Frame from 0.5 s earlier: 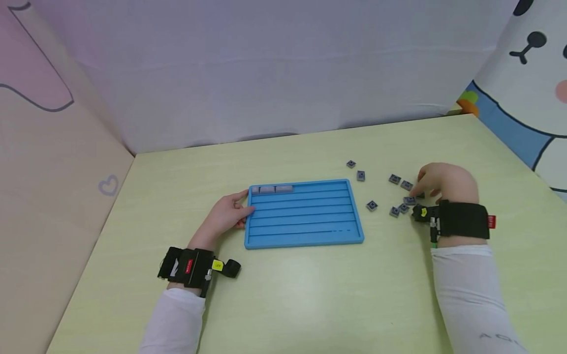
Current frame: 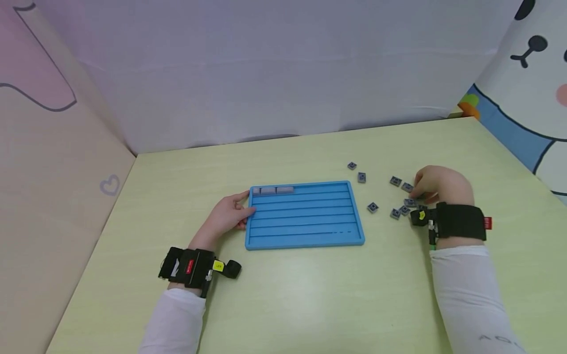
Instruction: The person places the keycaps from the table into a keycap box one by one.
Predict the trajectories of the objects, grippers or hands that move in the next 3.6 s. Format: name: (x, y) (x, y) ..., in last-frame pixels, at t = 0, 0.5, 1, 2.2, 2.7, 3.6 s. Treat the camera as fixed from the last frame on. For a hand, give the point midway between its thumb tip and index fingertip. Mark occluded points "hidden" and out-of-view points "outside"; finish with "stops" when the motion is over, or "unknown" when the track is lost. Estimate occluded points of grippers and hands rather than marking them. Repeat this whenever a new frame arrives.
small gray keycap: (421, 196) (411, 160) (386, 148) (375, 145) (372, 150) hidden
right hand: (409, 194) (405, 164) (383, 147) (371, 145) (367, 152) unknown

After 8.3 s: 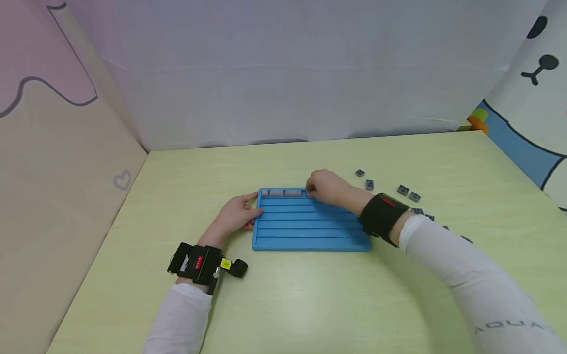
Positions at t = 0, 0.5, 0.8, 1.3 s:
right hand: (306, 194) (303, 194) (302, 190) (315, 170)

